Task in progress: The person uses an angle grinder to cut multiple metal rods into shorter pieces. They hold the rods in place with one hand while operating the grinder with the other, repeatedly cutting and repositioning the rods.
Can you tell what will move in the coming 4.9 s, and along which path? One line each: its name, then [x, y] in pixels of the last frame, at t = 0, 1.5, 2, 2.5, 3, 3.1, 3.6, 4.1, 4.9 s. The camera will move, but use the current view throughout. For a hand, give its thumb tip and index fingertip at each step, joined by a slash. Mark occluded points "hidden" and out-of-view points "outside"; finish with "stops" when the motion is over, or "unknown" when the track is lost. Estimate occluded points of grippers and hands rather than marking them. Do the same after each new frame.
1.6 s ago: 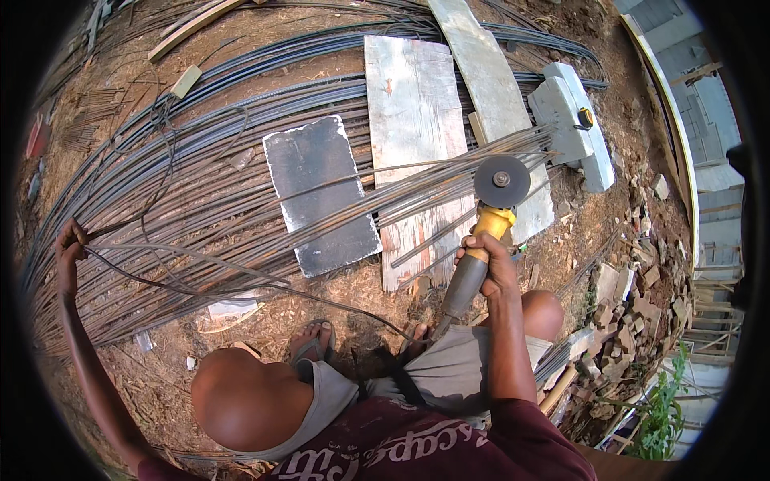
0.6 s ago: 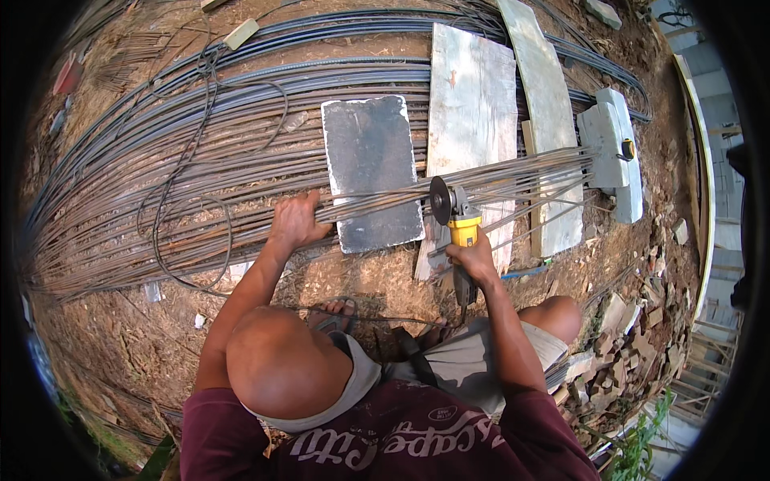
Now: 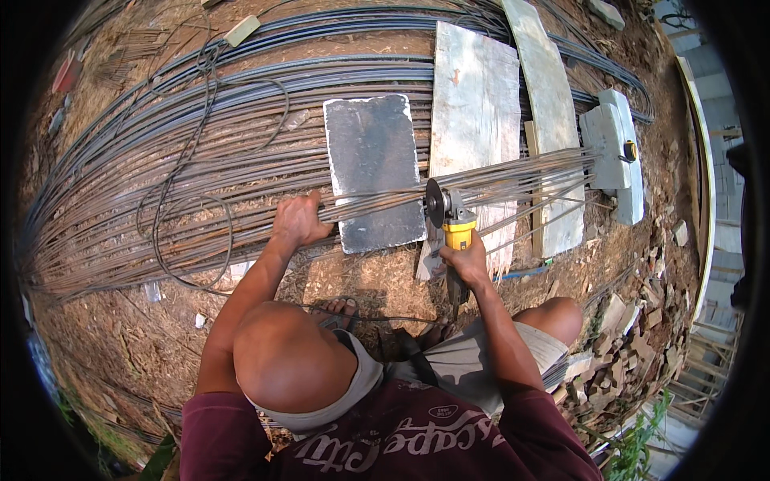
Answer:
bundle of long metal rods: [349, 207] [335, 213] [334, 213] [334, 212] [333, 213] [333, 213] [334, 213] [341, 208] [334, 213]
right hand: [442, 248]/[452, 233] [445, 244]/[456, 231] [447, 245]/[459, 232] [448, 246]/[459, 232] [448, 246]/[459, 232] [448, 246]/[459, 232] [451, 248]/[461, 233] [457, 240]/[466, 224] [451, 247]/[461, 232]

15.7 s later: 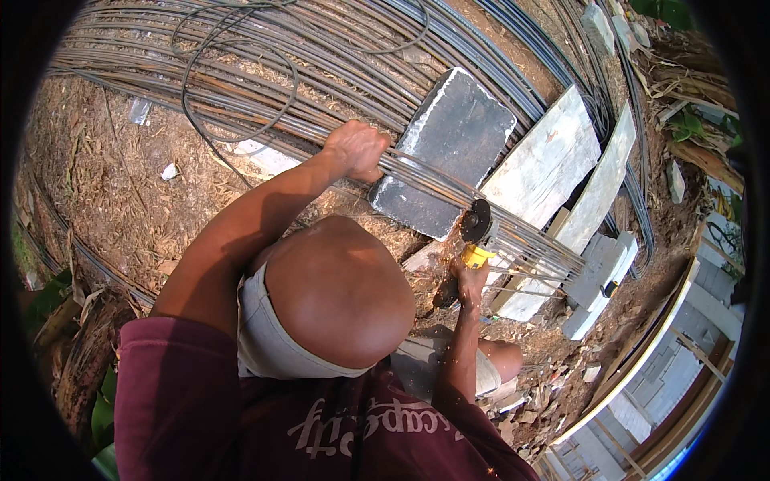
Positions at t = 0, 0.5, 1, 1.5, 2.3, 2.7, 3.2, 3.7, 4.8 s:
yellow angle grinder: [475, 250] [478, 248] [475, 250] [475, 248] [476, 248] [476, 248] [551, 309] [536, 370] [529, 391]
bundle of long metal rods: [390, 161] [388, 161] [388, 162] [388, 161] [387, 161] [387, 161] [386, 160] [341, 133] [453, 158]
left hand: [364, 164]/[370, 144] [362, 164]/[369, 147] [364, 165]/[368, 147] [365, 163]/[370, 143] [361, 165]/[365, 148] [364, 166]/[369, 146] [363, 166]/[376, 135] [331, 154]/[308, 126] [520, 224]/[512, 207]
right hand: [454, 257]/[465, 252] [457, 254]/[469, 246] [454, 257]/[464, 251] [455, 254]/[466, 248] [455, 257]/[467, 249] [456, 258]/[466, 252] [543, 302]/[541, 298] [538, 364]/[538, 358] [530, 389]/[529, 381]

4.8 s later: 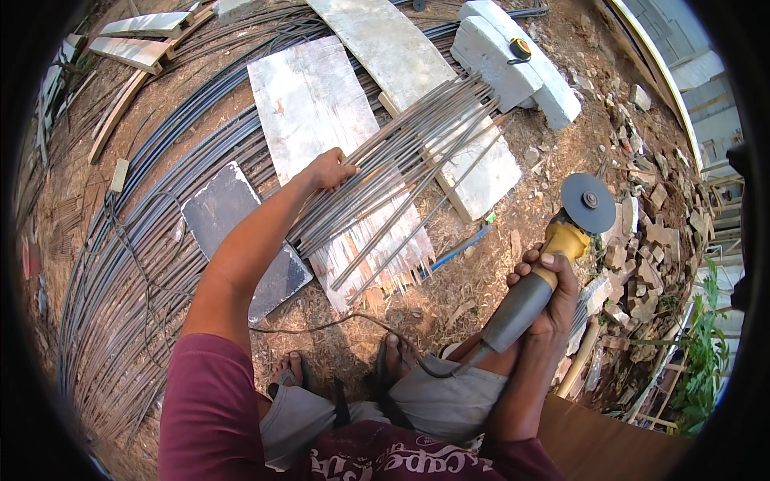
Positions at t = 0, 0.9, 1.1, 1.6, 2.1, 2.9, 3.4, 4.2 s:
yellow angle grinder: [553, 259] [580, 289] [585, 294] [579, 277] [485, 230] [387, 239] [378, 243] [334, 213]
bundle of long metal rods: [259, 228] [296, 213] [294, 214] [277, 235] [247, 266] [248, 281] [238, 274] [233, 250]
left hand: [360, 168]/[344, 169] [398, 123]/[383, 129] [403, 122]/[390, 124] [401, 122]/[381, 110] [245, 274]/[222, 247] [193, 354]/[182, 345] [180, 350]/[179, 341] [180, 333]/[162, 322]
right hand: [546, 257]/[542, 247] [569, 296]/[566, 279] [576, 302]/[573, 286] [568, 287]/[562, 270] [472, 246]/[471, 232] [379, 258]/[382, 248] [370, 265]/[373, 254] [326, 243]/[333, 220]

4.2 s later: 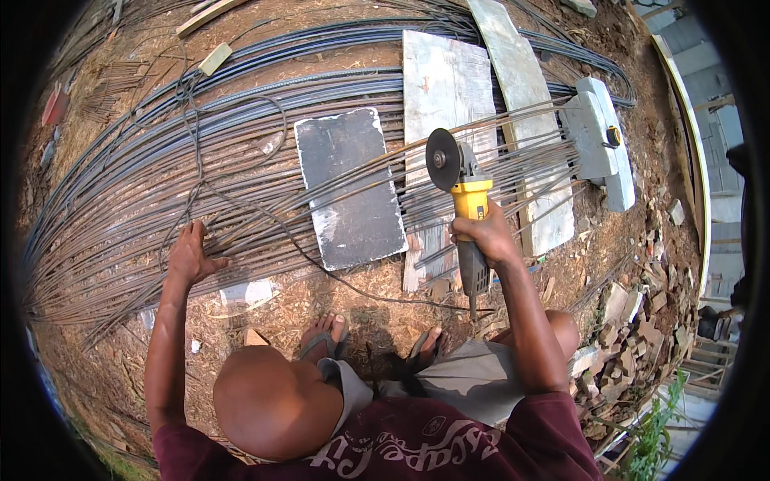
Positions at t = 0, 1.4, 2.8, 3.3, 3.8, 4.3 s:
yellow angle grinder: [467, 202] [457, 199] [444, 204] [441, 201] stops
bundle of long metal rods: [325, 190] [332, 198] [312, 212] [308, 212] [303, 213] [301, 216]
left hand: [220, 251]/[204, 230] [362, 195]/[356, 179] stops
right hand: [451, 224]/[459, 207] [450, 219]/[454, 195] [434, 221]/[439, 203] [433, 220]/[437, 202] stops

